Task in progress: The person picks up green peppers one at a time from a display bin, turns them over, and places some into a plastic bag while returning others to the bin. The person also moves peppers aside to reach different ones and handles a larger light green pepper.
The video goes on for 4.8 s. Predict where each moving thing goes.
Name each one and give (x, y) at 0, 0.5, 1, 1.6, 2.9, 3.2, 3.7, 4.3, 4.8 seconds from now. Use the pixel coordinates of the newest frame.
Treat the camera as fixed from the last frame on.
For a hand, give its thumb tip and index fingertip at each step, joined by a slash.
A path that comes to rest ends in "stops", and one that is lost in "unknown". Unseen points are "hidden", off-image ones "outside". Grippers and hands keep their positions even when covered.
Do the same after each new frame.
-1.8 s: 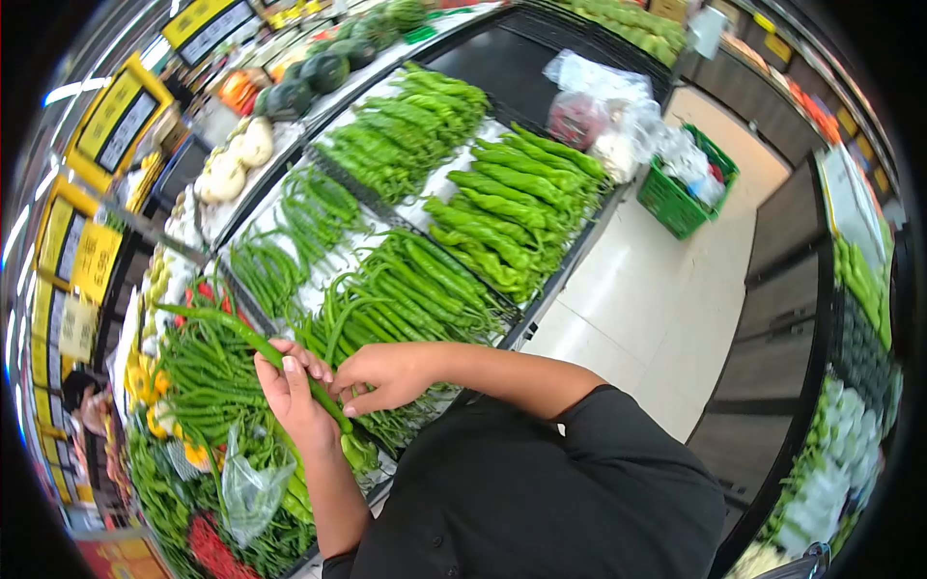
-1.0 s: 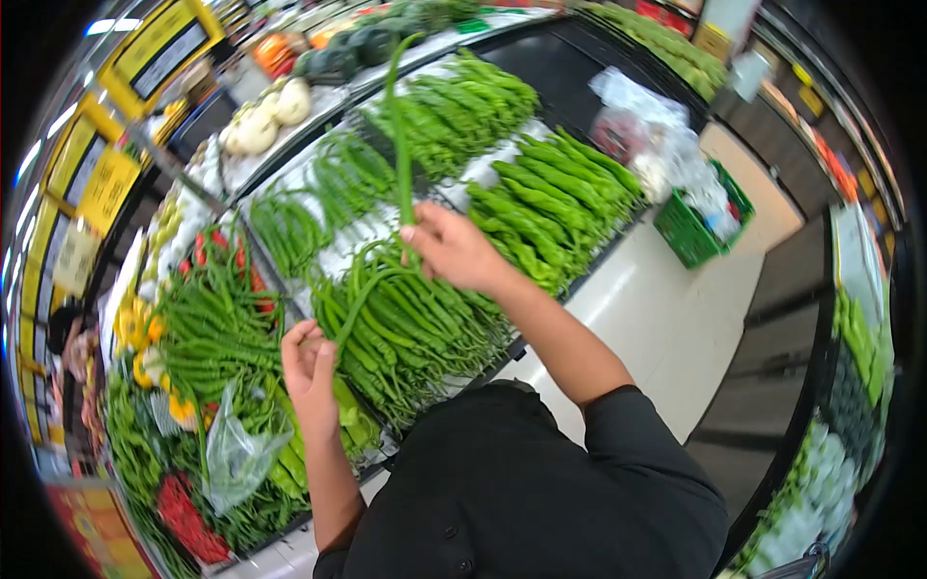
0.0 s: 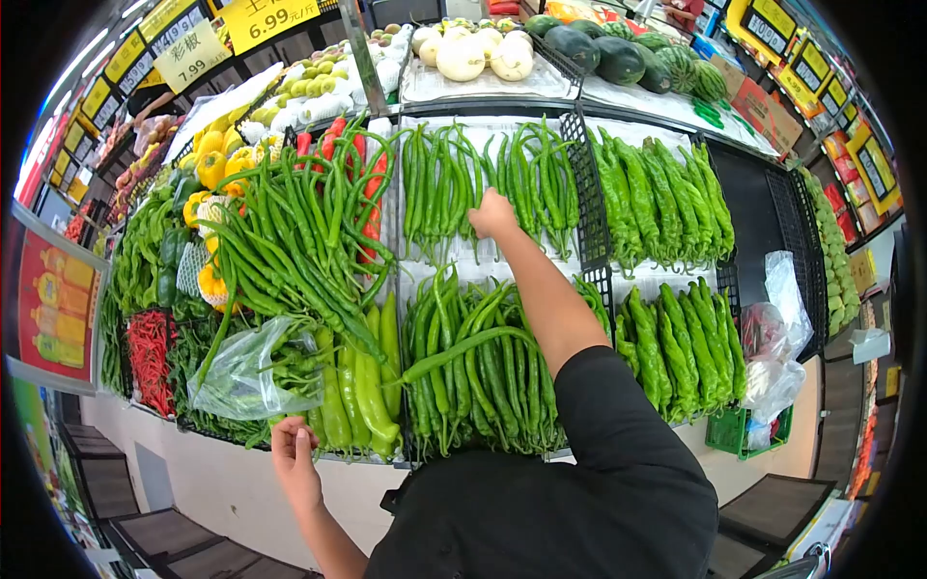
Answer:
long green pepper: (490, 174) (489, 180) (484, 206) (484, 206) hidden hidden hidden hidden hidden
long green pepper: hidden hidden hidden (246, 253) (584, 145) (520, 158) (489, 174) stops
left hand: (302, 431)/(301, 422) (287, 424)/(288, 416) (280, 319)/(278, 299) (281, 269)/(281, 259) (287, 457)/(275, 430) (272, 479)/(259, 459) (287, 485)/(277, 468) (302, 468)/(293, 449) (307, 467)/(299, 449)
right hand: (475, 214)/(489, 204) (475, 220)/(498, 206) (513, 284)/(525, 247) (559, 396)/(566, 364) (557, 238)/(571, 249) (508, 198)/(526, 210) (483, 214)/(496, 213) (482, 205)/(489, 190) (488, 206)/(496, 200)

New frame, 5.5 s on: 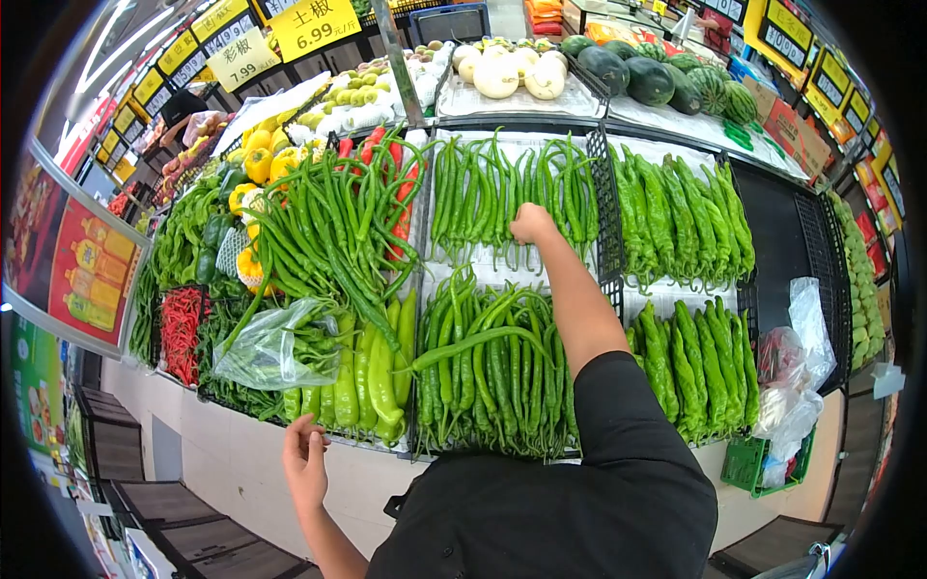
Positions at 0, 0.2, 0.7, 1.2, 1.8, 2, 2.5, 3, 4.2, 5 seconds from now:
long wrinkled green pepper: (366, 305) (366, 305) (366, 305) (365, 305) (339, 295) (320, 318) (388, 383) (528, 183) (542, 197) hidden
left hand: (315, 434)/(311, 416) (317, 437)/(313, 420) (262, 370)/(259, 352) (345, 287)/(346, 277) (310, 270)/(314, 263) (269, 295)/(274, 284) (322, 351)/(325, 341) (322, 410)/(317, 375) (324, 440)/(323, 421) (338, 252)/(336, 237)
right hand: (518, 224)/(520, 235) (519, 226)/(522, 234) (526, 212)/(526, 199) (508, 446)/(502, 424) (447, 461)/(449, 439) (417, 441)/(426, 400) (402, 442)/(420, 402) (529, 218)/(541, 225) (526, 246)/(542, 231) (535, 383)/(545, 337)

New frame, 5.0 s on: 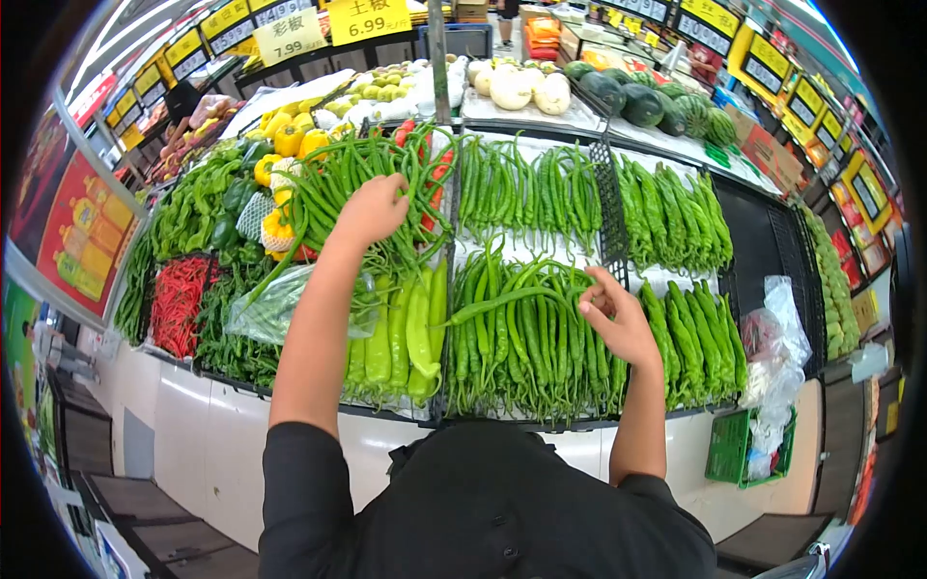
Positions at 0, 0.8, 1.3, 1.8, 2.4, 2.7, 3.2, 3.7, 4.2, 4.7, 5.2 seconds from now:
long green pepper: (388, 177) (371, 123) (511, 271) (569, 163) (517, 179) (521, 176) hidden hidden hidden hidden hidden
long green pepper: hidden hidden hidden hidden hidden hidden hidden (403, 184) (523, 110) (548, 170) (545, 181)
left hand: (405, 199)/(401, 188) (376, 134)/(377, 146) (479, 331)/(474, 312) (394, 345)/(384, 318) (348, 413)/(333, 390) (360, 414)/(344, 390) (359, 412)/(345, 390) (365, 432)/(353, 412) (374, 410)/(372, 397) (377, 396)/(377, 384) (385, 391)/(383, 378)
right hand: (583, 309)/(587, 273) (569, 370)/(573, 344) (483, 326)/(486, 318) (550, 196)/(554, 204) (508, 201)/(519, 206) (516, 203)/(524, 198) (463, 182)/(464, 177) (400, 202)/(415, 193) (520, 133)/(519, 127) (544, 192)/(555, 184) (531, 216)/(545, 206)

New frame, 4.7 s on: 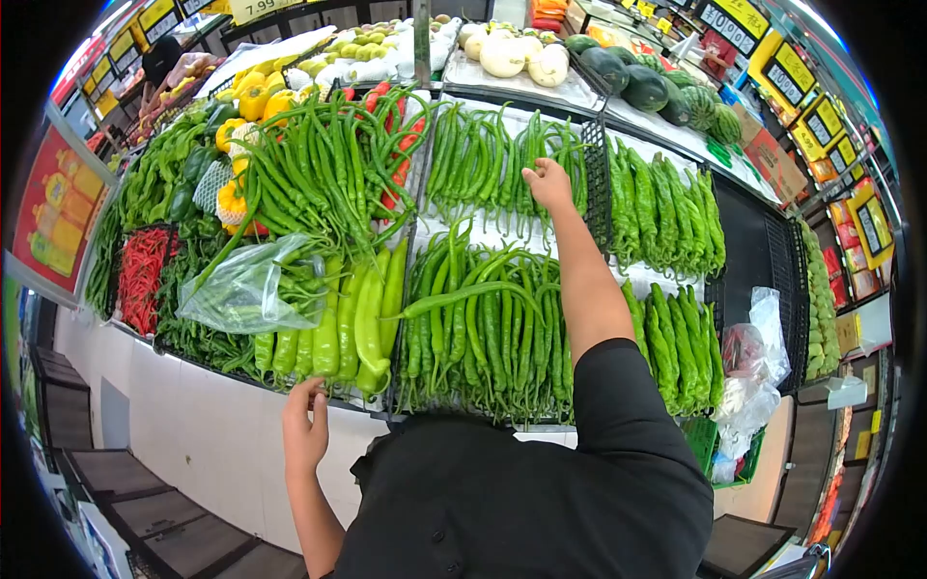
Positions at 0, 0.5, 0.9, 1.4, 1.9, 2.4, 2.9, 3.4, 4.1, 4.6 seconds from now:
long green pepper: hidden hidden hidden hidden (273, 170) (289, 209) (403, 247) (504, 136) (453, 147) (454, 145)
left hand: (320, 396)/(320, 383) (328, 391)/(327, 376) (324, 378)/(326, 367) (292, 191)/(292, 179) (309, 185)/(299, 187) (288, 193)/(287, 186) (412, 302)/(399, 288) (303, 351)/(299, 329) (279, 391)/(281, 381) (279, 383)/(283, 378)
right hand: (524, 172)/(538, 164) (507, 196)/(524, 186) (509, 189)/(522, 178) (609, 320)/(608, 301) (543, 410)/(549, 391) (418, 388)/(433, 352) (402, 347)/(406, 328) (490, 175)/(489, 182) (434, 180)/(440, 187) (439, 187)/(444, 183)

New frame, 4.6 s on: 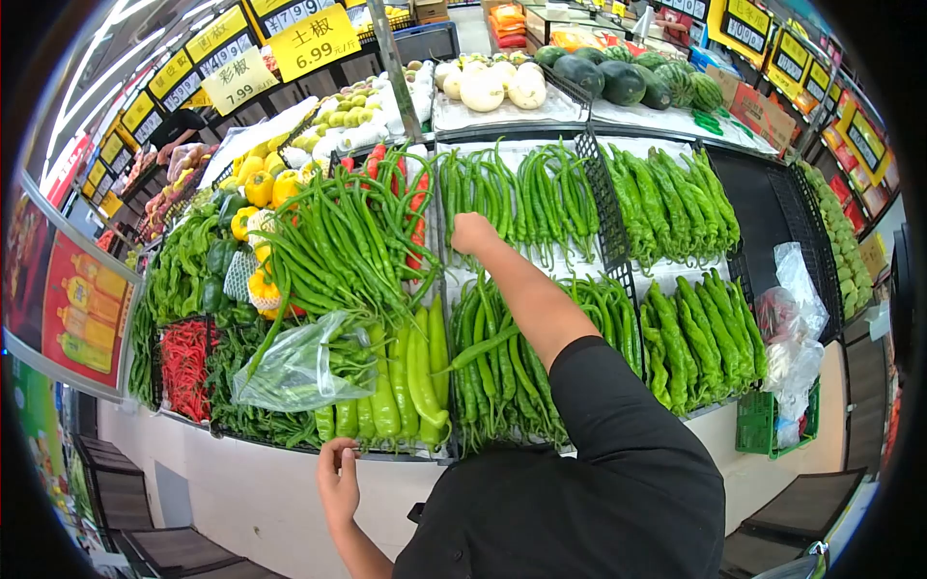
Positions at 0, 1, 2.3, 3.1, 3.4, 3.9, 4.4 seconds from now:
long green pepper: hidden (359, 247) (492, 148) (470, 187) (464, 189) hidden hidden
long green pepper: hidden hidden hidden hidden hidden (353, 209) (378, 180)
left hand: (347, 451)/(350, 445) (337, 449)/(338, 443) (360, 446)/(361, 440) (364, 433)/(367, 428) (364, 435)/(364, 427) (362, 440)/(362, 433) (361, 447)/(362, 442)
right hand: (457, 238)/(460, 232) (375, 289)/(383, 274) (490, 164)/(491, 158) (465, 220)/(463, 203) (463, 228)/(461, 211) (362, 251)/(368, 224) (375, 191)/(384, 168)

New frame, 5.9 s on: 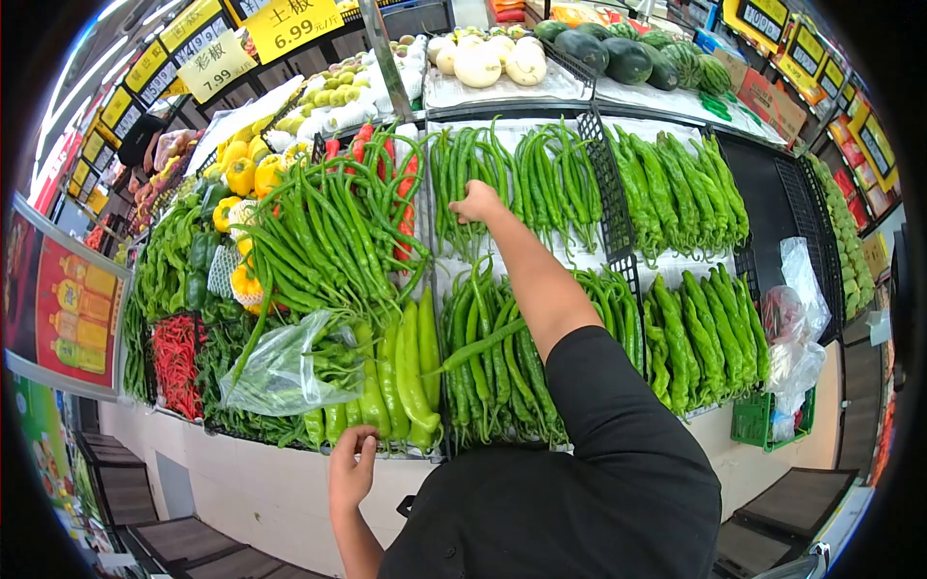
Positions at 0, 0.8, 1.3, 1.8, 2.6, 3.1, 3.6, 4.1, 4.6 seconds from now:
long curved green pepper: (492, 337) (492, 337) (492, 337) (494, 336) (527, 342) stops
left hand: (370, 440)/(372, 434) (369, 437)/(372, 431) (377, 444)/(380, 437) (409, 437)/(413, 430) (353, 469)/(359, 464) (366, 476)/(372, 471) (436, 483)/(442, 475) (431, 420)/(430, 409) (385, 263)/(377, 244)
right hand: (451, 208)/(467, 196) (464, 213)/(475, 198) (519, 207)/(522, 180) (486, 354)/(494, 337) (550, 370)/(541, 342) (546, 405)/(562, 374) (550, 434)/(569, 402) (597, 484)/(602, 455) (583, 475)/(582, 452)

